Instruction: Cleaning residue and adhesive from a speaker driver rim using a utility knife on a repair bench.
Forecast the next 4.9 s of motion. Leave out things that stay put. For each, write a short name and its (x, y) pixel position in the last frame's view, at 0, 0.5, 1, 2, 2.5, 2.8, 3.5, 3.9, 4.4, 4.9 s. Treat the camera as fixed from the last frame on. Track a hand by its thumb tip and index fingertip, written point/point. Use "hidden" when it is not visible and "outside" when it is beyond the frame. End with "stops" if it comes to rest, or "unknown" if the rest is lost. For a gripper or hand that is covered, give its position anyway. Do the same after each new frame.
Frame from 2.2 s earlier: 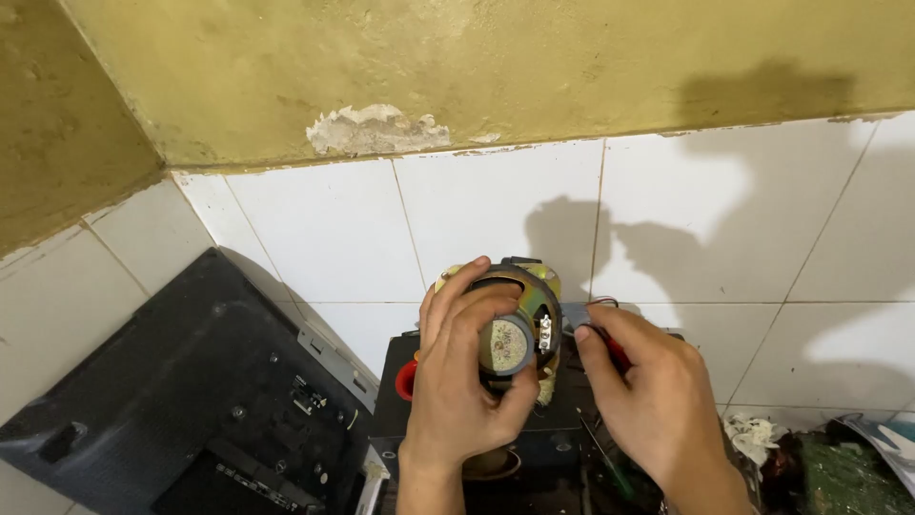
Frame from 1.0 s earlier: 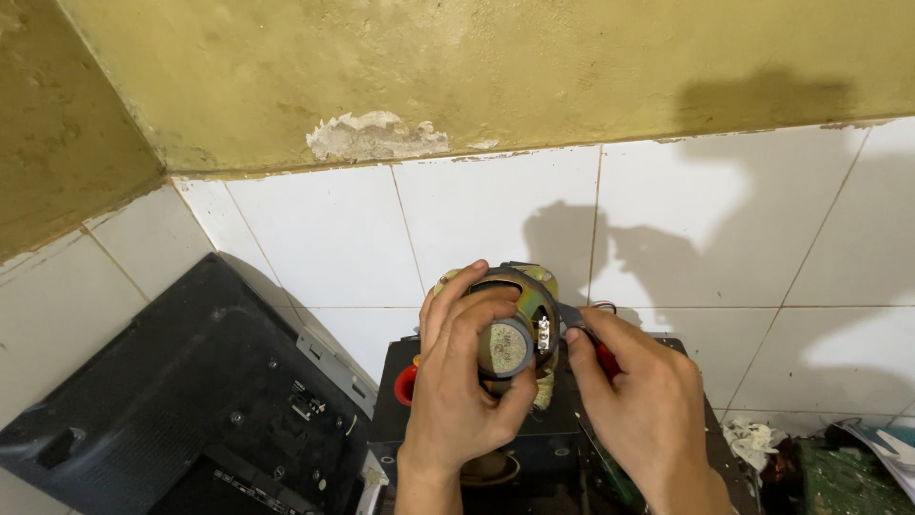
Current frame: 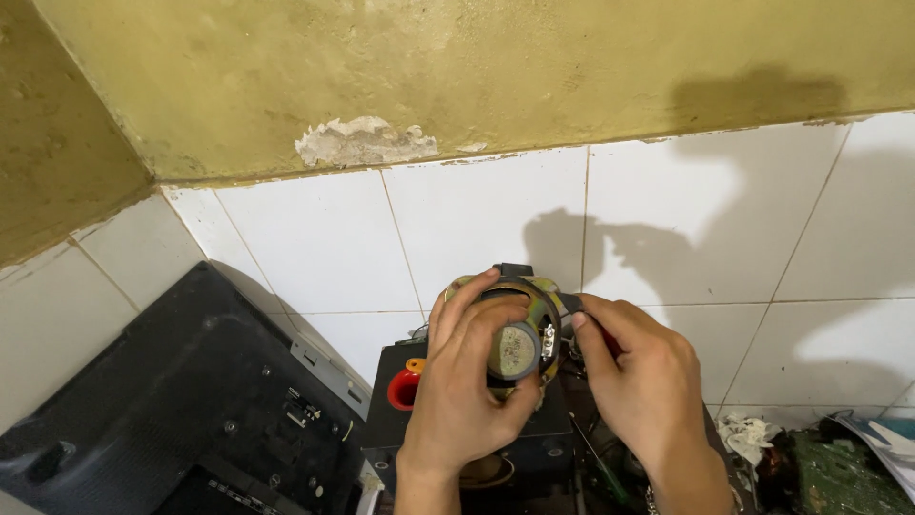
red utility knife: (615, 349) (643, 369) (649, 371) (644, 376) (638, 371) (637, 372) (643, 375) (637, 379) (619, 359) (615, 358)
left hand: (526, 374)/(524, 323) (514, 385)/(525, 325) (516, 387)/(529, 331) (510, 379)/(518, 325) (509, 371)/(517, 319) (508, 370)/(513, 318) (511, 370)/(517, 317) (504, 362)/(510, 312) (506, 356)/(502, 310) (512, 361)/(510, 313)
right hand: (584, 322)/(573, 303) (579, 335)/(572, 335) (582, 339)/(574, 339) (580, 340)/(574, 334) (576, 331)/(571, 321) (576, 331)/(569, 322) (581, 335)/(572, 332) (576, 336)/(569, 329) (575, 333)/(572, 330) (574, 324)/(572, 311)

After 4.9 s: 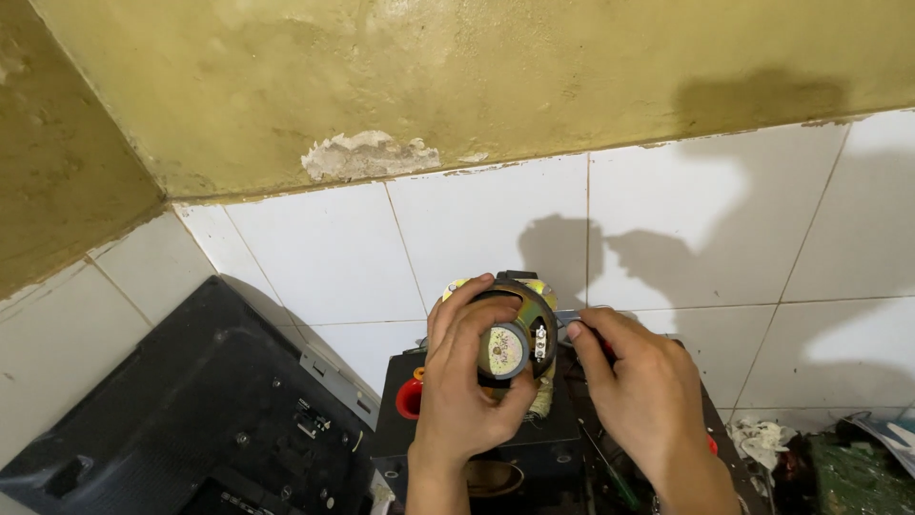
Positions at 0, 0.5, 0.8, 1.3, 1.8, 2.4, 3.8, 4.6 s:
small round speaker driver: (499, 336) (497, 338) (497, 337) (498, 336) (495, 335) (496, 340) (477, 321) (519, 338)
red utility knife: (620, 363) (627, 371) (628, 371) (624, 365) (621, 361) (617, 362) (621, 383) (658, 343)
left hand: (517, 367)/(514, 320) (512, 364)/(509, 315) (511, 365)/(510, 315) (504, 363)/(503, 312) (504, 362)/(501, 313) (507, 369)/(505, 312) (489, 343)/(464, 293) (541, 369)/(530, 321)
right hand: (578, 330)/(576, 317) (579, 339)/(572, 331) (581, 340)/(574, 330) (578, 341)/(572, 336) (577, 336)/(571, 326) (579, 330)/(570, 332) (565, 368)/(577, 393) (624, 322)/(622, 316)

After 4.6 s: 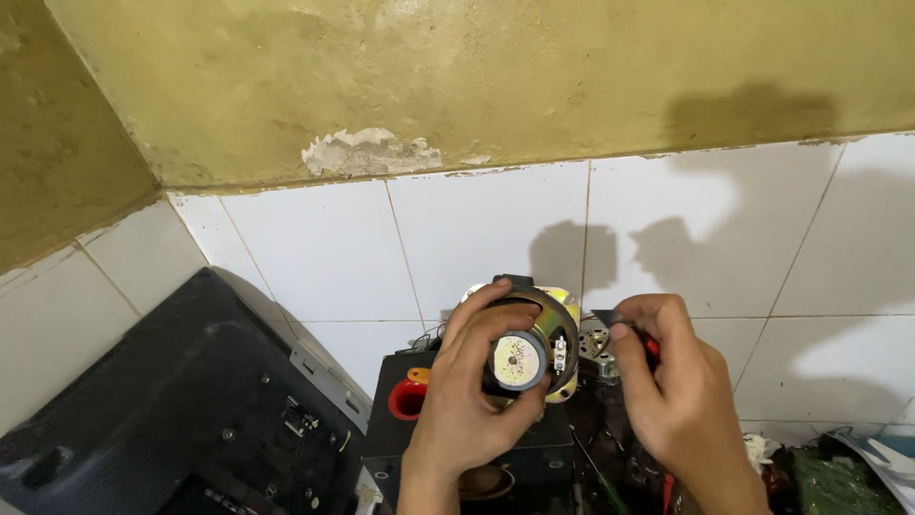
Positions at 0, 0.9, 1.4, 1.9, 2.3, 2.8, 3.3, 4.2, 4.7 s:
small round speaker driver: (518, 343) (517, 351) (519, 350) (512, 347) (510, 348) (507, 346) (497, 339) (490, 334) (495, 332)
red utility knife: (655, 353) (644, 372) (651, 381) (647, 386) (640, 376) (643, 386) (636, 388) stops
left hand: (538, 375)/(530, 326) (536, 384)/(538, 335) (535, 383)/(538, 332) (527, 379)/(530, 326) (528, 379)/(527, 327) (524, 371)/(524, 321) (513, 361)/(505, 315) (518, 354)/(498, 303) (525, 351)/(501, 300)
right hand: (622, 331)/(619, 325) (601, 343)/(591, 334) (603, 348)/(593, 338) (601, 353)/(591, 341) (598, 346)/(591, 336) (597, 354)/(589, 342) (586, 357)/(582, 352) (581, 355)/(572, 349) (581, 355)/(576, 341)

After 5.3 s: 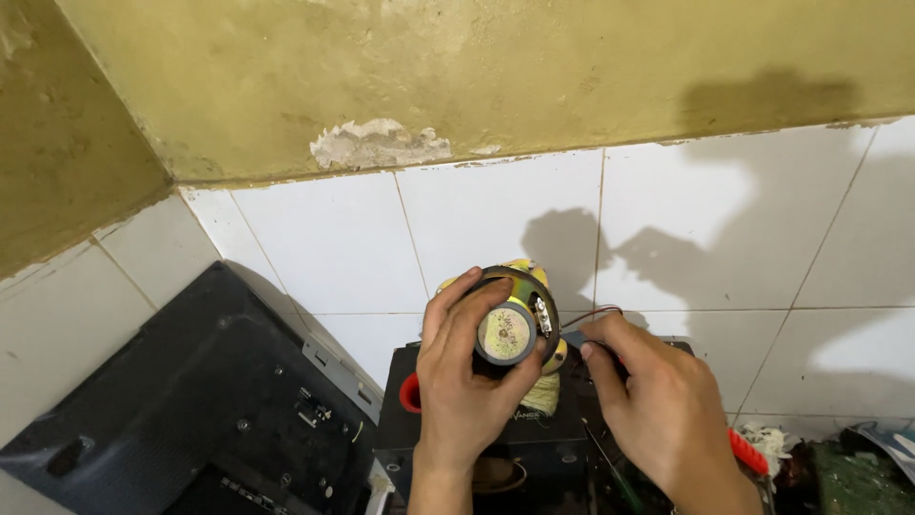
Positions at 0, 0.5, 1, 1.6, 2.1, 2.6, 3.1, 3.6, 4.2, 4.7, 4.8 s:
small round speaker driver: (505, 323) (502, 323) (502, 325) (502, 326) (490, 312) (500, 323) (498, 315) (493, 307) (470, 313) outside outside
red utility knife: (648, 386) (644, 384) (646, 378) (649, 375) (642, 361) (638, 363) (644, 382) (666, 368) (667, 338) (678, 488) outside
left hand: (535, 338)/(511, 293) (542, 334)/(509, 290) (543, 340)/(511, 294) (542, 339)/(509, 294) (524, 328)/(483, 281) (547, 341)/(509, 291) (540, 335)/(498, 285) (532, 325)/(467, 299) (496, 313)/(439, 305) (468, 508)/(431, 497) outside
right hand: (593, 352)/(588, 342) (590, 354)/(585, 346) (571, 345)/(576, 343) (572, 347)/(579, 352) (596, 341)/(596, 336) (589, 336)/(589, 334) (576, 357)/(568, 361) (598, 313)/(635, 335) (634, 302)/(640, 330) (683, 395)/(675, 430) (701, 437)/(683, 461)

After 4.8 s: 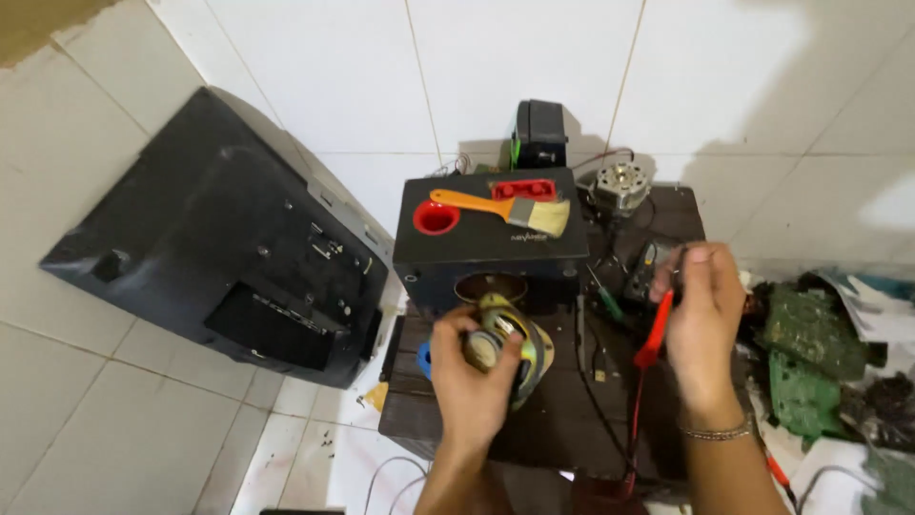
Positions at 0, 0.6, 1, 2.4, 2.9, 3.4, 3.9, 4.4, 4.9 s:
small round speaker driver: (503, 348) (511, 360) stops
red utility knife: (663, 310) (611, 359) (606, 353) (588, 409) (588, 404) (589, 402) (593, 416) (584, 433) (577, 449)
left hand: (512, 339)/(476, 330) (538, 362)/(495, 349) (539, 350)/(498, 342) (534, 377)/(504, 342) (536, 375)/(503, 342) (535, 374)/(502, 340) (538, 370)/(503, 337) (538, 370)/(499, 334) (536, 371)/(495, 334)
right hand: (699, 246)/(676, 268) (622, 305)/(621, 310) (619, 329)/(612, 298) (567, 383)/(558, 357) (565, 380)/(553, 356) (561, 379)/(555, 361) (567, 392)/(560, 370) (564, 397)/(554, 374) (563, 422)/(555, 392)

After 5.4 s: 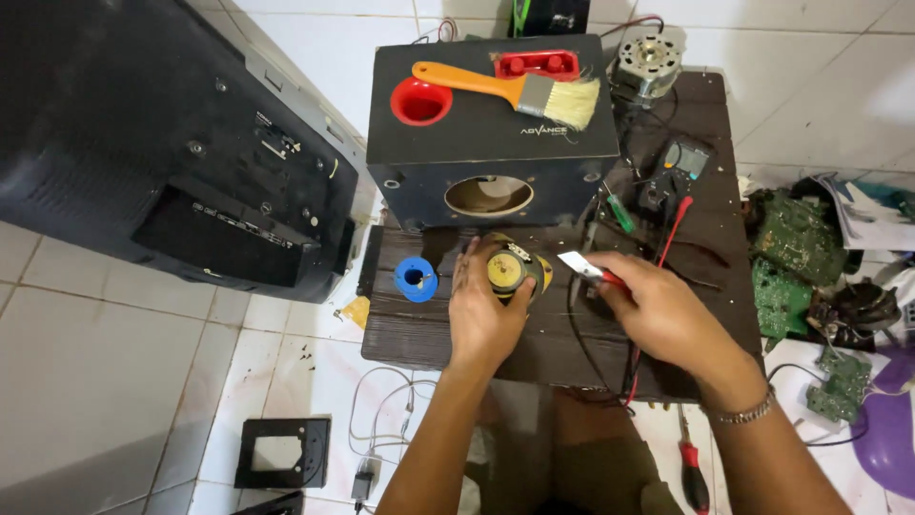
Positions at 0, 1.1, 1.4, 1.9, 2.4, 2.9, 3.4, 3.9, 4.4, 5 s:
red utility knife: (629, 293) (609, 282) (618, 270) (624, 257) (628, 258) stops
right hand: (596, 288)/(574, 260) (582, 276)/(556, 258) (559, 265)/(564, 263) (555, 257)/(557, 257) (560, 257)/(560, 261) (557, 258)/(567, 265) (546, 272)/(559, 264) (553, 258)/(568, 257) (553, 250)/(566, 255) (552, 259)/(571, 263)

